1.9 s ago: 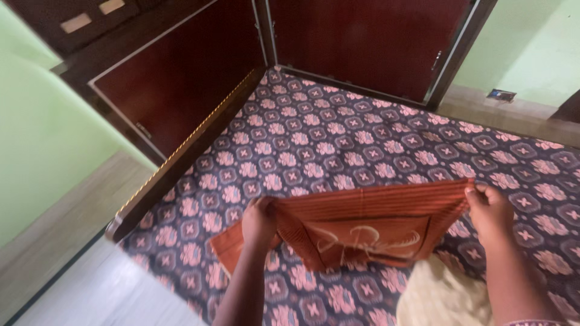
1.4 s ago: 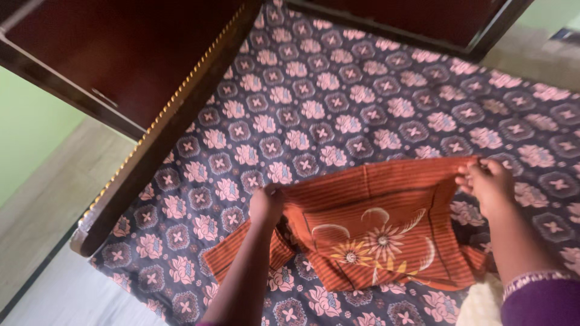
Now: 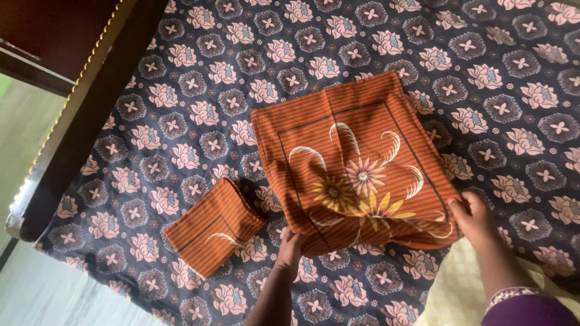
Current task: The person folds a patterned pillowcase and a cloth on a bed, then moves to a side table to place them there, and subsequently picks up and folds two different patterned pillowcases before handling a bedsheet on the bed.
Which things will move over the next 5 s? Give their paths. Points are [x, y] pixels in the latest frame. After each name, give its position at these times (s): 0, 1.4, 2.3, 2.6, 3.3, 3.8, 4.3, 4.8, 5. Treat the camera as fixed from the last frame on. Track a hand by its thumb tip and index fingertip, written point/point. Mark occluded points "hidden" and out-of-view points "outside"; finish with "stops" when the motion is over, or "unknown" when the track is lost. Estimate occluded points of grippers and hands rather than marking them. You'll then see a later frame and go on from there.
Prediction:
orange striped floral pillowcase: [355, 172] [357, 204] [359, 221] [368, 219] [402, 231] [395, 233] [400, 234] [398, 207] [388, 196]
left hand: [305, 232]/[307, 224] [312, 290]/[308, 291] [315, 303]/[309, 301] [315, 275]/[311, 285] [345, 317]/[325, 311] outside/[337, 323] [335, 316]/[322, 310] [315, 263]/[321, 260] [312, 234]/[311, 228]
right hand: [448, 203]/[452, 200] [447, 288]/[447, 274] [463, 300]/[463, 290] [483, 296]/[480, 299] [552, 321]/[550, 300] [535, 311]/[526, 296] [547, 299]/[567, 284] [541, 236]/[532, 228] [514, 199]/[505, 189]

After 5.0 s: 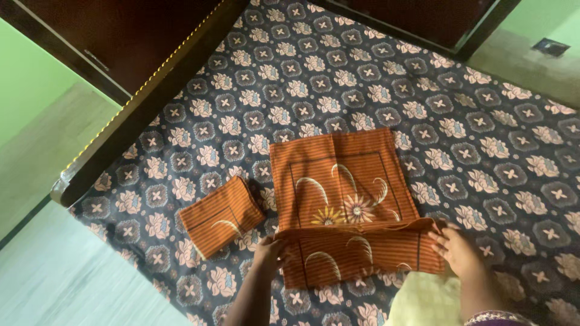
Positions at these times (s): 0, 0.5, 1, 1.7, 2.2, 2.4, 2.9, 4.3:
orange striped floral pillowcase: [349, 216] [336, 201] [334, 182] [342, 174] [332, 190] [336, 182] [326, 176] [331, 177]
left hand: [284, 240]/[284, 236] [262, 171]/[264, 172] [263, 140]/[265, 143] [283, 200]/[269, 199] [268, 212]/[266, 215] [271, 215]/[270, 219] [275, 205]/[277, 210] [290, 125]/[289, 123]
right hand: [444, 228]/[439, 221] [411, 161]/[411, 160] [400, 131]/[398, 133] [404, 188]/[421, 190] [391, 233]/[400, 233] [394, 224]/[402, 214] [268, 215]/[276, 205] [294, 213]/[298, 209]

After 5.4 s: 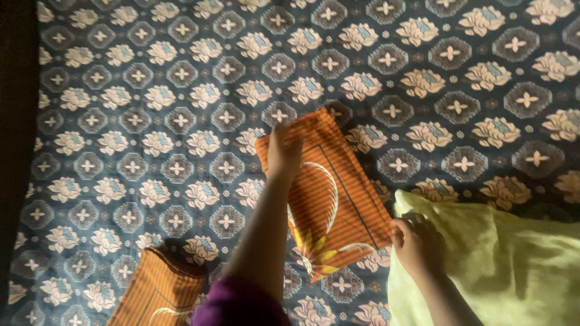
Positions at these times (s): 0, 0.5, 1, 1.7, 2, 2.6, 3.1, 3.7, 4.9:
orange striped floral pillowcase: [328, 195] [345, 169] [340, 204] [339, 212] [338, 217] [357, 182] [340, 208] [351, 206] [295, 240]
left hand: [299, 139]/[284, 129] [320, 218]/[315, 221] [291, 243]/[289, 243] [303, 211]/[285, 205] [298, 208]/[293, 211] [284, 194]/[273, 166] [294, 246]/[285, 233] [308, 186]/[299, 183] [217, 235]/[217, 231]
right hand: [395, 232]/[396, 225] [389, 200]/[402, 187] [378, 259]/[384, 244] [374, 214]/[387, 203] [375, 213]/[374, 213] [414, 198]/[430, 165] [391, 244]/[399, 224] [387, 195]/[406, 185] [348, 228]/[345, 203]

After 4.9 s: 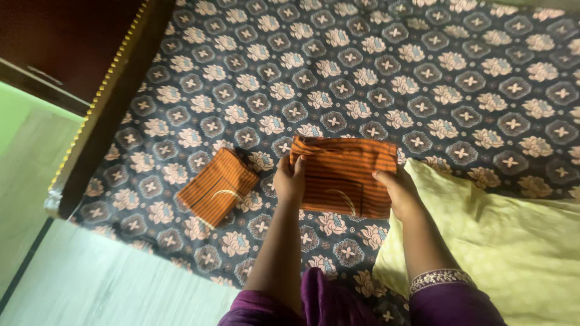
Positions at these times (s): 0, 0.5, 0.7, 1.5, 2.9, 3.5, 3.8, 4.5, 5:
orange striped floral pillowcase: [343, 176] [334, 180] [316, 185] [283, 223] [286, 208] [278, 191] [274, 183] [276, 295] outside
left hand: [302, 158]/[296, 161] [280, 169]/[277, 165] [263, 183]/[264, 179] [251, 237]/[248, 235] [271, 198]/[260, 191] [258, 197]/[256, 189] [247, 194]/[242, 182] outside/[206, 287] outside
right hand: [377, 174]/[376, 165] [374, 157]/[371, 151] [350, 158]/[349, 154] [290, 195]/[293, 190] [297, 217]/[304, 222] [291, 187]/[295, 178] [290, 178]/[292, 164] [346, 319]/[326, 228] outside

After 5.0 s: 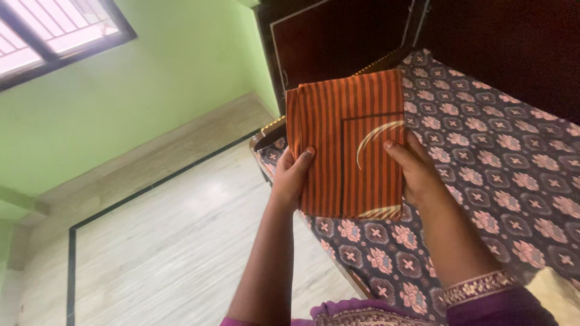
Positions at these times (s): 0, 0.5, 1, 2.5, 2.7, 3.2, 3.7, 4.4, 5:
orange striped floral pillowcase: [349, 147] [246, 172] [167, 193] hidden hidden hidden hidden hidden hidden
left hand: [308, 149]/[312, 143] [209, 181]/[216, 174] [135, 215]/[143, 204] unknown
right hand: [387, 142]/[388, 125] [289, 160]/[284, 138] [223, 166]/[223, 144] outside outside outside unknown

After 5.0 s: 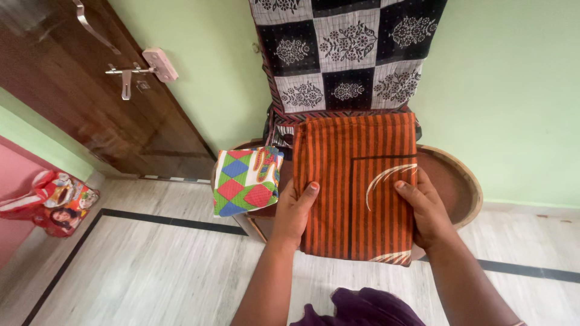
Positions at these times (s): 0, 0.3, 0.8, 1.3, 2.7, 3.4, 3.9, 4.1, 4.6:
orange striped floral pillowcase: [355, 187] [347, 165] [351, 169] [358, 177] [435, 154] [433, 127] stops
left hand: [313, 183]/[318, 174] [317, 177]/[319, 173] [329, 186]/[329, 186] [336, 199]/[332, 191] [423, 186]/[417, 171] [448, 147]/[439, 114] [468, 149]/[475, 144] [479, 225]/[514, 185] [467, 234]/[531, 199]
right hand: [399, 183]/[398, 163] [386, 175]/[385, 163] [377, 183]/[375, 183] [378, 190]/[374, 192] [446, 191]/[451, 179] [470, 165]/[507, 147] [479, 166]/[525, 151] [491, 176]/[537, 166] [535, 243]/outside

